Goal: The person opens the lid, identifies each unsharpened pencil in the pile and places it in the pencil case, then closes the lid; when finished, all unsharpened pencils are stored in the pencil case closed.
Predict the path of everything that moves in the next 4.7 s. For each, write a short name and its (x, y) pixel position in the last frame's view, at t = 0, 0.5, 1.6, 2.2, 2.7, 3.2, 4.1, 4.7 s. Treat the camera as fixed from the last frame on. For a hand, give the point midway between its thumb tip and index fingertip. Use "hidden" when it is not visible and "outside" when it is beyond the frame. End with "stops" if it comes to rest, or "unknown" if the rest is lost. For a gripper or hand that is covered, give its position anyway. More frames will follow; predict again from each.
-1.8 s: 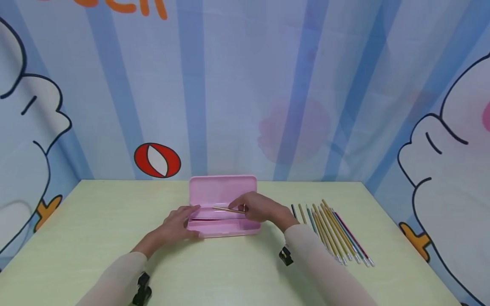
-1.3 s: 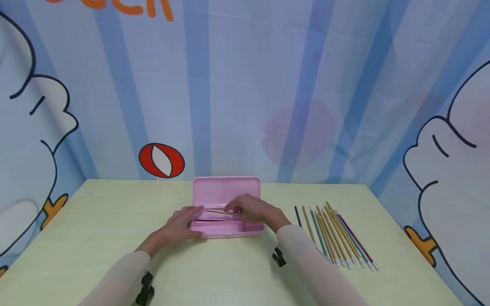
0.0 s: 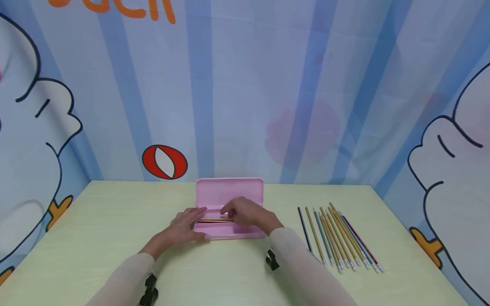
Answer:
right hand: (228, 211) (242, 210) (320, 207) (334, 215) stops

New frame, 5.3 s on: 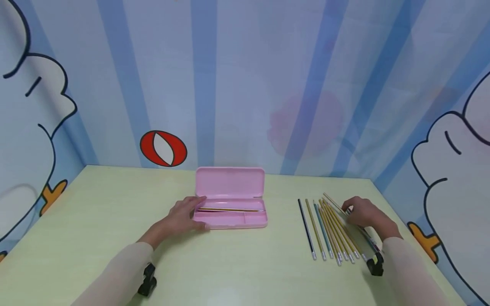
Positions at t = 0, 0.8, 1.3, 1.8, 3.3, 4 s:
yellow unsharpened pencil: (349, 218) (347, 209) (344, 204) (334, 203) (271, 198) (249, 200)
right hand: (337, 210) (334, 205) (330, 199) (321, 199) (264, 196) (245, 198)

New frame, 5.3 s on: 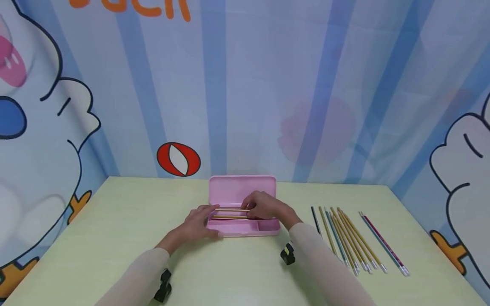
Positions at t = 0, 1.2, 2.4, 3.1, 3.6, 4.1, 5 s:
right hand: (244, 208) (267, 207) (282, 209) (333, 210) (343, 221) (345, 225) (347, 226)

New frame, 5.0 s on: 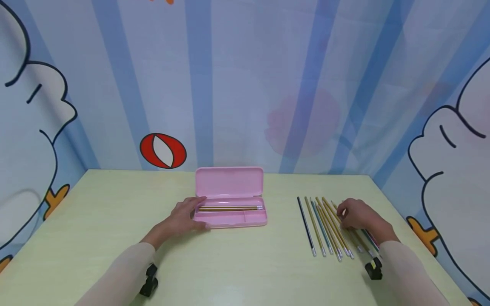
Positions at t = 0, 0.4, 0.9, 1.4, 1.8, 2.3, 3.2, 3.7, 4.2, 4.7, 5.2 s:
yellow unsharpened pencil: hidden hidden hidden (337, 227) (337, 227) (337, 227) (343, 225) (343, 224) (343, 216) (328, 209) (305, 206)
right hand: (331, 215) (333, 214) (330, 213) (328, 214) (329, 215) (329, 212) (330, 215) (329, 216) (328, 206) (315, 201) (293, 199)

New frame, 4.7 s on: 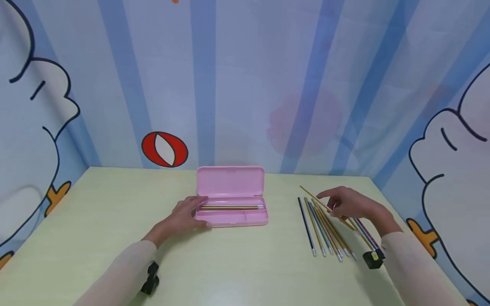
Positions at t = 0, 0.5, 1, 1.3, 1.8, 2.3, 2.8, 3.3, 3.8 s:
yellow unsharpened pencil: (328, 209) (305, 206) (281, 204) (269, 205) (252, 203) (243, 203) (235, 206) stops
right hand: (316, 201) (293, 200) (272, 199) (260, 200) (247, 198) (240, 199) (232, 201) (232, 200) (239, 196)

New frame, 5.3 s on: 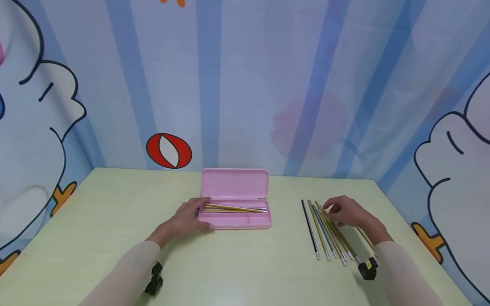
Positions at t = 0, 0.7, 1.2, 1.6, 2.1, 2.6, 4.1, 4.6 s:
yellow pencil with eraser: (338, 233) (338, 233) (338, 233) (344, 232) (345, 231) (347, 229) stops
right hand: (318, 208) (323, 218) (322, 216) (323, 217) (324, 212) stops

